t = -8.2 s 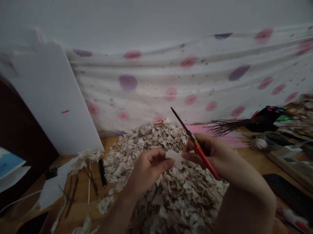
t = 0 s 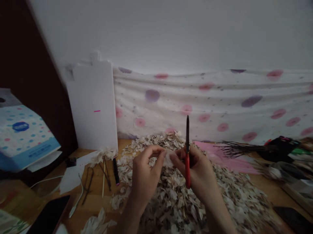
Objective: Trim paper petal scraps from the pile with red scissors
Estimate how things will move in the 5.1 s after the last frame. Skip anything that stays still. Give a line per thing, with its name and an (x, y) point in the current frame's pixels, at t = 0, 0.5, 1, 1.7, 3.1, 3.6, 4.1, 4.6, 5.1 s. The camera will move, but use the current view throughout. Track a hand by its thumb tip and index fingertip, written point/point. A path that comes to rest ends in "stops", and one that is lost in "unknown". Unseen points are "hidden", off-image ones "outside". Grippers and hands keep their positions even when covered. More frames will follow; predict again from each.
red-handled scissors: (187, 151) (186, 153) (189, 154) (193, 155) (156, 170) (154, 169) (155, 170) (159, 170) (160, 169)
white paper petal scrap: (167, 158) (170, 157) (147, 145) (168, 153) (142, 146) (138, 147) (135, 145) (137, 143) (138, 143)
left hand: (164, 152)/(165, 152) (166, 153)/(166, 151) (140, 144)/(137, 147) (160, 152)/(167, 150) (137, 146)/(142, 146) (133, 145)/(136, 144) (130, 142)/(127, 140) (132, 143)/(133, 142) (135, 144)/(133, 141)
right hand: (171, 155)/(182, 161) (169, 156)/(181, 164) (177, 162)/(173, 158) (164, 152)/(179, 158) (142, 180)/(147, 170) (142, 183)/(153, 180) (138, 176)/(159, 177) (145, 182)/(162, 174) (149, 177)/(163, 171)

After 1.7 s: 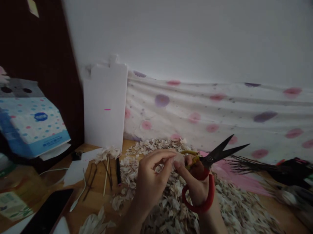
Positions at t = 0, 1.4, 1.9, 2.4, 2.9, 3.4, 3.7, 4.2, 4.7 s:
red-handled scissors: (205, 165) (163, 175) (161, 174) (163, 175) (166, 175) (167, 175) (170, 174) (173, 175) (175, 176)
white paper petal scrap: (179, 159) (153, 149) (149, 149) (146, 148) (148, 145) (149, 146) (150, 146) (153, 150) (153, 149)
left hand: (170, 157)/(178, 156) (148, 149)/(154, 149) (144, 148)/(148, 146) (142, 144)/(139, 142) (143, 145)/(144, 144) (146, 147)/(144, 143) (149, 148)/(146, 146) (151, 152)/(149, 147) (155, 153)/(150, 149)
right hand: (175, 158)/(189, 167) (150, 184)/(153, 174) (151, 187)/(159, 185) (145, 179)/(165, 183) (150, 186)/(168, 180) (155, 181)/(169, 177) (158, 182)/(172, 180) (165, 187)/(175, 178) (162, 183)/(178, 181)

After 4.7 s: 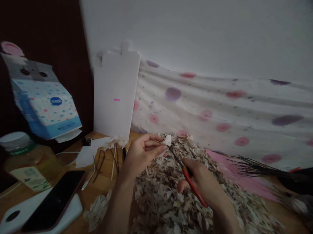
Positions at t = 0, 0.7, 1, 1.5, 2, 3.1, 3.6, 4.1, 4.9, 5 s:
red-handled scissors: (185, 171) (188, 172) (186, 171) (199, 160) (213, 159) (211, 160) (206, 159) (196, 163) (188, 171) (188, 171)
white paper petal scrap: (166, 142) (168, 144) (170, 146) (171, 150) (186, 157) (194, 170) (190, 159) (173, 140) (177, 141) (177, 141)
left hand: (168, 146)/(162, 142) (169, 149)/(164, 143) (170, 150)/(165, 144) (174, 149)/(171, 147) (185, 152)/(183, 152) (191, 161)/(196, 165) (192, 157)/(187, 160) (171, 137)/(167, 139) (179, 144)/(174, 144) (179, 143)/(175, 144)
right hand: (171, 176)/(188, 176) (174, 176)/(192, 178) (178, 184)/(190, 177) (186, 166)/(193, 170) (186, 157)/(198, 167) (189, 170)/(197, 168) (192, 163)/(194, 169) (215, 188)/(178, 163) (194, 195)/(178, 172) (193, 194)/(178, 173)

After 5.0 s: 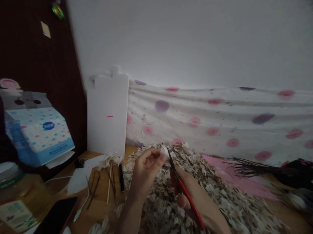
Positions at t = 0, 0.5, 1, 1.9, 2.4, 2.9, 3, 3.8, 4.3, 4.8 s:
red-handled scissors: (178, 180) (176, 179) (179, 182) (181, 178) (176, 179) (175, 179) (175, 179) (182, 175) (209, 168) (197, 165)
white paper petal scrap: (165, 151) (162, 152) (160, 158) (162, 155) (164, 154) (162, 153) (161, 154) (158, 153) (177, 164) (182, 167)
left hand: (166, 153)/(164, 155) (163, 153)/(161, 157) (162, 158)/(158, 162) (160, 150)/(158, 153) (162, 150)/(160, 153) (161, 149)/(160, 153) (160, 148)/(159, 152) (159, 148)/(158, 153) (176, 159)/(174, 167) (186, 168)/(183, 167)
right hand: (181, 201)/(172, 184) (178, 198)/(178, 190) (172, 197)/(182, 189) (189, 202)/(169, 178) (185, 203)/(172, 189) (180, 199)/(175, 192) (178, 200)/(176, 192) (164, 177)/(182, 187) (179, 167)/(193, 175) (186, 168)/(190, 176)

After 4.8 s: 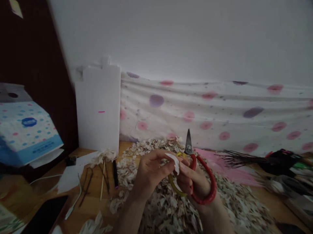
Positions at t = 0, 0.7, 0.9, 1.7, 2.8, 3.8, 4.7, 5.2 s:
red-handled scissors: (189, 159) (178, 158) (177, 161) (162, 175) (165, 174) (192, 159) stops
white paper petal scrap: (174, 162) (163, 158) (152, 151) (152, 150) (152, 151) (169, 157) stops
left hand: (178, 163)/(175, 162) (163, 152)/(158, 154) (150, 147)/(145, 147) (147, 150)/(146, 150) (150, 146)/(145, 146) (169, 154)/(172, 155) (163, 152)/(170, 148) (165, 151)/(163, 147)
right hand: (178, 163)/(182, 170) (184, 148)/(172, 172) (202, 166)/(161, 177) (157, 194)/(157, 183) (150, 178)/(167, 184) (167, 158)/(182, 169) (169, 160)/(182, 170) (168, 162)/(183, 169)

